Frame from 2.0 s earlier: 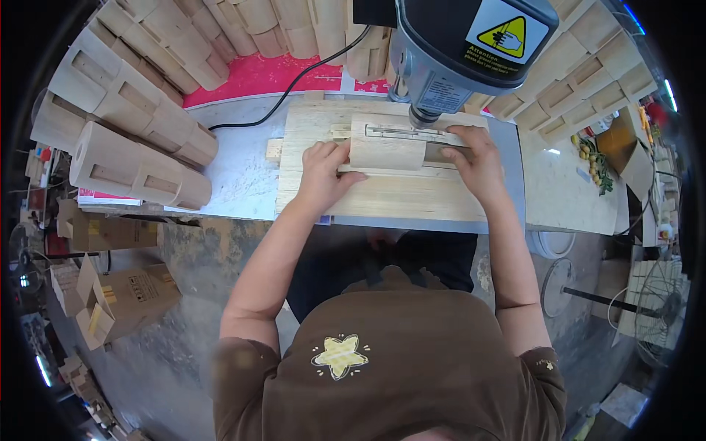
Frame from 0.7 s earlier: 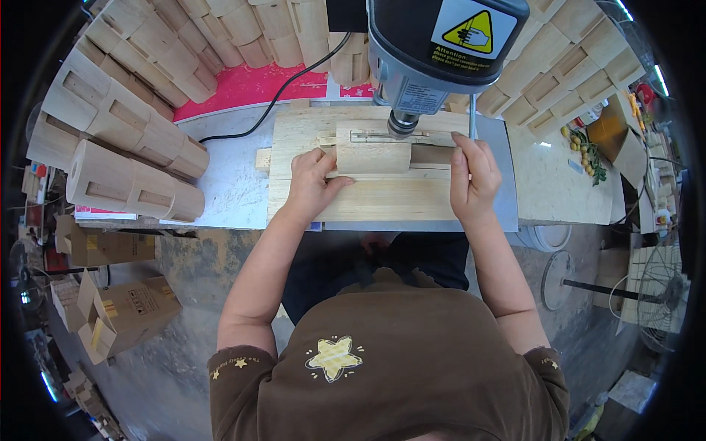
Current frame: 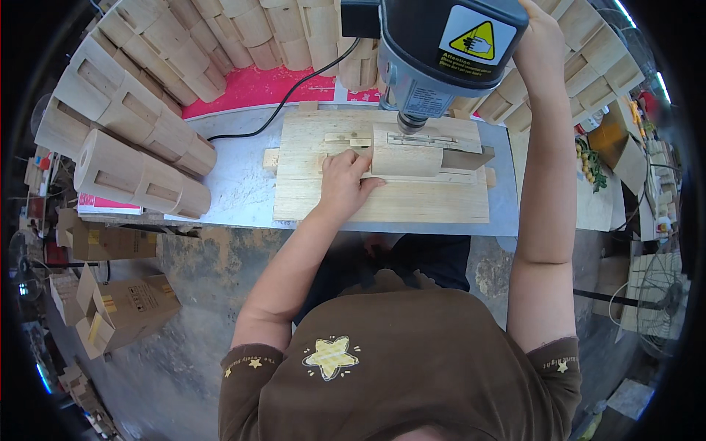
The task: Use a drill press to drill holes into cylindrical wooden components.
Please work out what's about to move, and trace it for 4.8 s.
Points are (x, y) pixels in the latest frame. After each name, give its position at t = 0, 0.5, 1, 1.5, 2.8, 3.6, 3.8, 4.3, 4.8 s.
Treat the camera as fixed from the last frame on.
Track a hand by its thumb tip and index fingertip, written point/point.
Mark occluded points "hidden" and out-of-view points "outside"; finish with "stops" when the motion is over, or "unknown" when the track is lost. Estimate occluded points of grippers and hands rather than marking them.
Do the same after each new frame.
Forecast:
slotted wooden cylinder: (407, 151) (408, 151) (407, 151) (405, 151) (34, 158) (62, 146) stops
slotted wooden cylinder: hidden hidden hidden hidden (153, 38) (153, 38) (153, 38) (153, 38) (169, 36)
slotted wooden cylinder: hidden hidden hidden hidden (183, 92) (183, 92) (183, 92) (201, 85) (211, 81)
wooden drilling jig: (456, 159) (456, 159) (454, 159) (454, 159) (414, 180) (420, 183) (415, 182) (414, 192) (418, 197)
drill press feed lever with red knob: (484, 122) (491, 118) (483, 127) hidden (523, 17) stops
right hand: outside/(502, 4) (499, 148)/(491, 140) (477, 152)/(473, 142) (515, 7)/(502, 24) (454, 185)/(457, 171) (452, 188)/(456, 174) (453, 189)/(456, 176) (452, 198)/(457, 185) (456, 203)/(462, 191)

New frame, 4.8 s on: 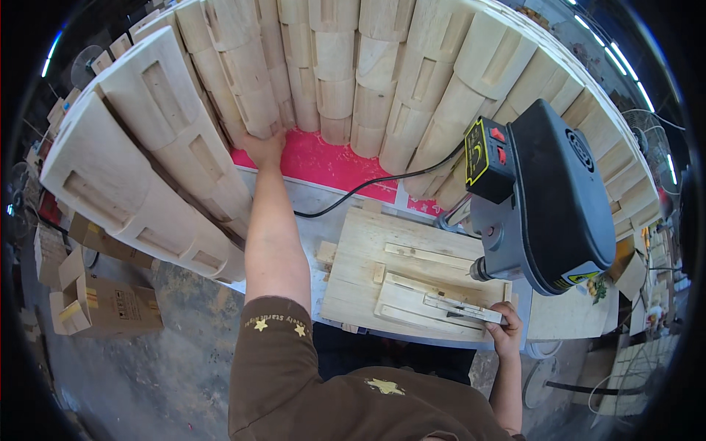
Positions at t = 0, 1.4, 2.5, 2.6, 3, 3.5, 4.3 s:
slotted wooden cylinder: (233, 20) (264, 26) (298, 18) (303, 18) (320, 2) (539, 30) (460, 373)
slotted wooden cylinder: (246, 68) (273, 67) (306, 90) (309, 91) (334, 102) stops
slotted wooden cylinder: (257, 107) (284, 109) (314, 137) (318, 139) (326, 146) stops
slotted wooden cylinder: (268, 133) (296, 150) (325, 177) stops
left hand: (282, 131)/(249, 127) (304, 126)/(265, 122) (337, 153)/(285, 137) (336, 151)/(280, 132) (339, 50)/(244, 31) (357, 91)/(267, 21) (365, 334)/(390, 287)
right hand: (482, 323)/(489, 312) (480, 321)/(487, 310) (476, 315)/(483, 303) (477, 315)/(483, 304) (476, 312)/(482, 301) (473, 316)/(479, 301) (487, 306)/(489, 291)

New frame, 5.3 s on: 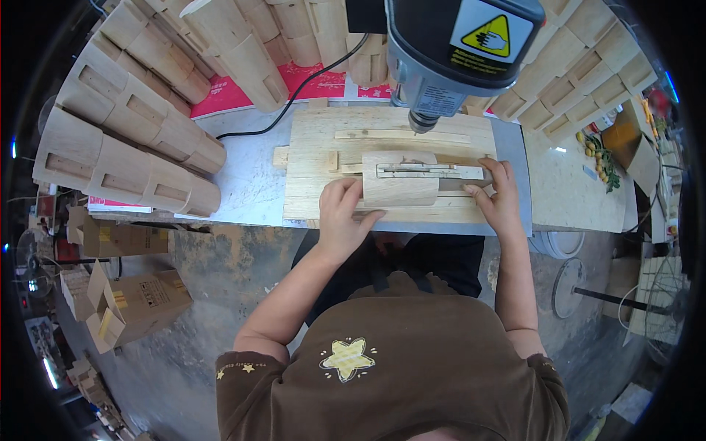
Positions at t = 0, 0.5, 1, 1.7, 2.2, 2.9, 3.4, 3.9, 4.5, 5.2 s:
slotted wooden cylinder: (399, 179) (390, 149) (389, 152) (386, 151) (388, 151) (409, 152) (402, 156) (400, 150) (348, 176) (342, 185)
wooden drilling jig: (450, 185) (441, 155) (441, 159) (440, 157) (440, 157) (460, 159) (442, 161) (451, 156) (447, 178) (429, 185)
drill press feed lever with red knob: hidden hidden (536, 13) (497, 128) (530, 90) (503, 119) (501, 129) (538, 12) (536, 19) (536, 19)
left hand: (380, 215)/(366, 181) (368, 182)/(361, 157) (365, 187)/(354, 170) (361, 182)/(357, 160) (364, 183)/(359, 162) (384, 183)/(378, 162) (381, 187)/(371, 172) (389, 177)/(383, 160) (329, 196)/(314, 193) (321, 169)/(316, 186)
right hand: (468, 187)/(480, 161) (460, 161)/(474, 136) (528, 25)/(521, 14) (482, 156)/(482, 148) (526, 67)/(527, 70) (497, 145)/(493, 145) (472, 158)/(481, 151) (513, 13)/(502, 17) (467, 174)/(465, 158) (459, 177)/(456, 159)

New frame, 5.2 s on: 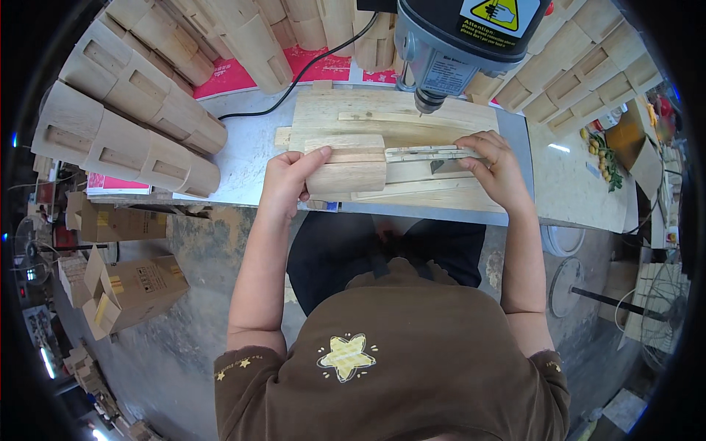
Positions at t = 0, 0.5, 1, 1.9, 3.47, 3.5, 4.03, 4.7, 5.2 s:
slotted wooden cylinder: (345, 164) (412, 158) (410, 130) (398, 133) (419, 133) (419, 134) (418, 135) (417, 136) (332, 160)
wooden drilling jig: (434, 169) (458, 167) (457, 142) (450, 144) (468, 143) (469, 143) (466, 145) (460, 146) (433, 168)
drill press feed lever with red knob: (548, 9) hidden hidden (551, 57) (509, 101) (506, 103) (525, 87) (546, 6) (546, 6)
left hand: (324, 147)/(318, 165) (396, 187)/(380, 161) (384, 165)/(376, 129) (371, 165)/(363, 145) (391, 165)/(389, 135) (391, 165)/(388, 134) (391, 164)/(387, 141) (388, 164)/(383, 144) (310, 149)/(302, 165)
right hand: (464, 162)/(462, 143) (463, 163)/(465, 143) (458, 136)/(463, 116) (559, 30)/(552, 35) (511, 129)/(505, 126) (502, 132)/(498, 128) (532, 85)/(528, 88) (468, 138)/(465, 122) (458, 163)/(458, 144)

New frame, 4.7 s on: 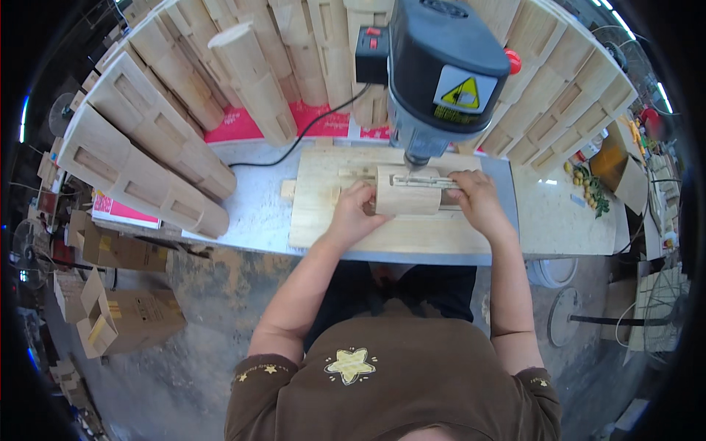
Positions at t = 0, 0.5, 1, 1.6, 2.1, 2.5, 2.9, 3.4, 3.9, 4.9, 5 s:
slotted wooden cylinder: (408, 191) (333, 215) (349, 219) (408, 213) (392, 189) (388, 189) (388, 188) (389, 187) (410, 188) stops
wooden drilling jig: (447, 198) (422, 219) (425, 222) (451, 219) (437, 196) (434, 196) (435, 196) (435, 195) (454, 197) stops
drill press feed lever with red knob: (511, 63) (511, 63) (511, 63) hidden hidden hidden (510, 120) (475, 165) (475, 166) (476, 166) (490, 153)
left hand: (383, 217)/(378, 199) (314, 204)/(307, 218) (331, 204)/(326, 216) (384, 245)/(372, 213) (371, 217)/(363, 189) (365, 219)/(360, 191) (364, 218)/(360, 197) (365, 220)/(360, 195) (382, 217)/(377, 194) (385, 216)/(380, 198) (386, 217)/(381, 198)
right hand: (453, 191)/(451, 176) (444, 214)/(444, 197) (445, 216)/(445, 199) (463, 218)/(471, 194) (450, 198)/(468, 173) (511, 112)/(517, 89) (517, 92)/(513, 94) (460, 189)/(460, 181) (508, 48)/(503, 61) (466, 192)/(466, 181) (490, 169)/(491, 158)

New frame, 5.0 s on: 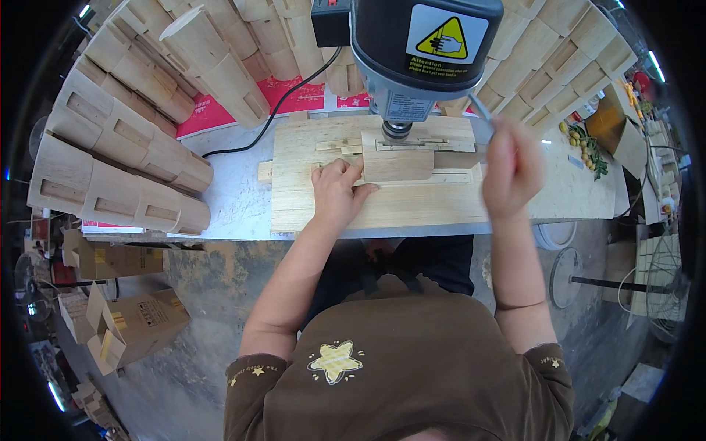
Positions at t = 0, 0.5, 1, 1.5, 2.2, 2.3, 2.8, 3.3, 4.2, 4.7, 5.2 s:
slotted wooden cylinder: (398, 157) (399, 156) (344, 192) (321, 209) (212, 186) (212, 180) (205, 183) stops
slotted wooden cylinder: (194, 40) (194, 40) (194, 40) (194, 40) (194, 40) (194, 40) (194, 40) (179, 35) (327, 221) (379, 209) (383, 205)
wooden drilling jig: (447, 160) (448, 160) (417, 192) (408, 202) (404, 200) (403, 201) (402, 200) (402, 201) (415, 206) (430, 205) (436, 204)
drill press feed lever with red knob: (482, 111) (503, 11) stops
left hand: (371, 188)/(364, 169) (378, 184)/(369, 163) (323, 221)/(312, 201) (295, 199)/(290, 216) (217, 202)/(197, 189) (219, 197)/(201, 185) (246, 128)/(197, 97) (228, 38)/(166, 58) (324, 213)/(321, 184) (343, 178)/(348, 164) (372, 241)/(348, 207)
right hand: (483, 129)/(484, 117) (478, 63)/(475, 43) (452, 184)/(449, 166) (441, 193)/(438, 173) (445, 194)/(442, 174) (444, 193)/(441, 174) (443, 194)/(443, 176) (439, 195)/(439, 175) (450, 200)/(448, 181) (447, 203)/(443, 182) (455, 200)/(465, 174)

